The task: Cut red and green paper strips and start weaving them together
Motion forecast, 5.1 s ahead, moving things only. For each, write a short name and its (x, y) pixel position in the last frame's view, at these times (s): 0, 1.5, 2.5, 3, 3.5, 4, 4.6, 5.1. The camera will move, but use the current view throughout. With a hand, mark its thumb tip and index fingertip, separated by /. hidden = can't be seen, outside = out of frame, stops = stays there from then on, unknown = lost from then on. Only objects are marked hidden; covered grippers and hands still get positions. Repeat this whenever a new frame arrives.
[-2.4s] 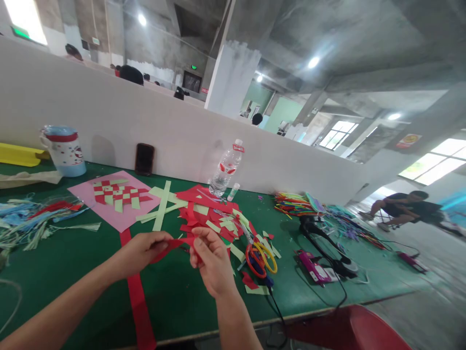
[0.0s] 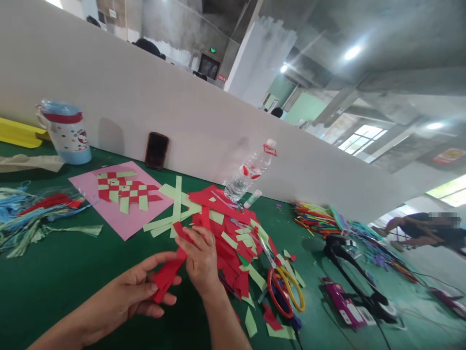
red paper strip: (170, 269) (168, 269) (165, 265) (154, 255) (155, 253) (158, 256) (159, 262) hidden
bunch of light green paper strips: (178, 206) (178, 206) (178, 206) (176, 202) (192, 203) (204, 205) (206, 209) (206, 209)
pile of red and green paper scraps: (232, 238) (232, 238) (232, 238) (232, 238) (235, 230) (231, 248) (233, 250) (233, 242)
right hand: (189, 246)/(171, 236) (164, 253)/(167, 263) (172, 246)/(170, 258) (175, 219)/(172, 211) (197, 218)/(191, 210) (227, 224)/(219, 216) (250, 277)/(249, 254) (239, 276)/(237, 257)

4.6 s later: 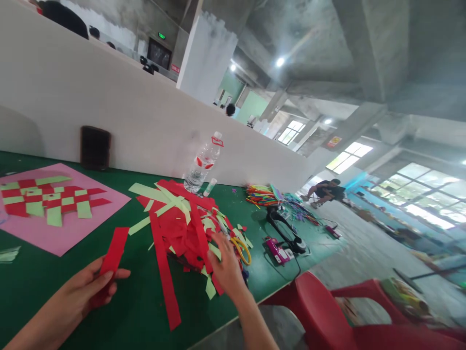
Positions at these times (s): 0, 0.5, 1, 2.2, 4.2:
red paper strip: (111, 262) hidden hidden (101, 259) (114, 260)
red paper strip: (165, 272) (165, 272) (165, 272) (168, 261) (162, 232)
pile of red and green paper scraps: (191, 231) (193, 226) (191, 226) (197, 231) (198, 223)
right hand: (208, 249)/(206, 232) (201, 253)/(199, 238) (217, 241)/(208, 225) (183, 269)/(182, 262) (112, 249)/(120, 257)

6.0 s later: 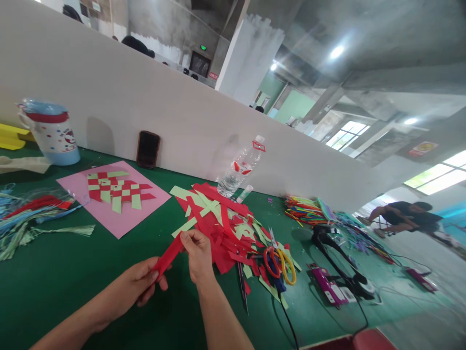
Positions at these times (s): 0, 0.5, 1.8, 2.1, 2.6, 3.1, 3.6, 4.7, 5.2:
red paper strip: (167, 258) (167, 253) (109, 263) (116, 262) (76, 285) (102, 274) stops
red paper strip: (217, 248) (217, 248) (235, 262) (233, 261) (203, 237) (183, 329) (172, 323) (162, 293) (161, 320)
left hand: (168, 264)/(165, 283) (167, 262)/(163, 281) (92, 267)/(102, 254) (106, 265)/(116, 244) (138, 264)/(150, 242) (169, 278)/(178, 266) unknown
right hand: (179, 230)/(179, 241) (173, 235)/(174, 232) (206, 234)/(205, 231) (208, 234)/(206, 226) (204, 234)/(198, 223) (181, 283)/(187, 265) (183, 266)/(187, 261) unknown

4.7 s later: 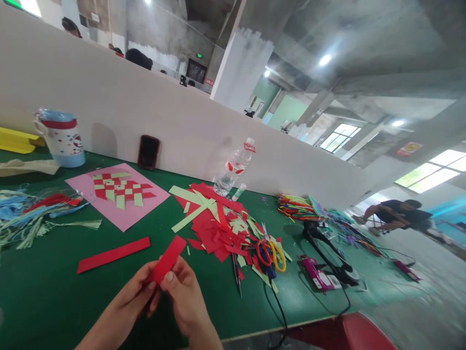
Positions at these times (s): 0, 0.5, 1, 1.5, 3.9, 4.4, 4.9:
red paper strip: (167, 262) (168, 278) (167, 282) (161, 292) hidden (119, 241) (119, 241)
red paper strip: hidden hidden hidden hidden (216, 238) (162, 294) (160, 287)
left hand: (159, 274)/(166, 270) (156, 290)/(161, 303) (155, 294)/(163, 309) (161, 289)/(163, 312) unknown

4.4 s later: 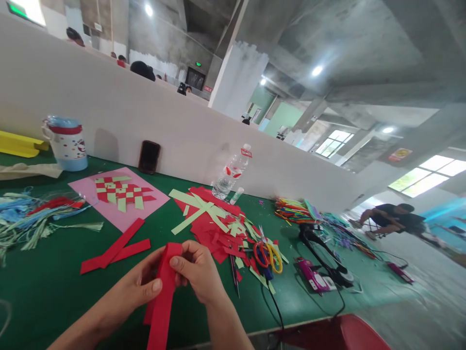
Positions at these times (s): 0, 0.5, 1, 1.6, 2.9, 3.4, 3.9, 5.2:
red paper strip: (164, 292) (162, 285) (165, 284) (167, 276) (168, 282) (167, 281) (159, 307) hidden
left hand: (161, 278)/(175, 249) (173, 274)/(175, 280) (174, 277)/(171, 294) (173, 278)/(168, 296) (167, 300)/(155, 325) (157, 297)/(155, 317) (169, 288)/(162, 309) unknown
right hand: (167, 255)/(175, 260) (175, 252)/(181, 251) (168, 257)/(169, 270) (172, 255)/(174, 274) (183, 246)/(182, 263) (189, 246)/(179, 262) (181, 256)/(166, 267) (274, 271)/(268, 266)

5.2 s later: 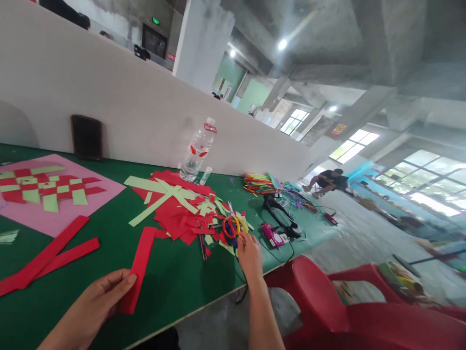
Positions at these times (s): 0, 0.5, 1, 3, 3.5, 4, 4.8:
red paper strip: hidden (120, 261) (105, 257) (62, 306) (110, 301) (85, 274) (86, 283)
red and yellow scissors: (234, 224) (231, 221) (239, 216) (144, 265) (114, 282) (128, 291) (122, 296)
right hand: (239, 238)/(234, 235) (228, 225)/(233, 220) (229, 217)/(239, 209) (128, 276)/(148, 251) (89, 307)/(120, 267) (120, 326)/(130, 275) (111, 342)/(127, 281)

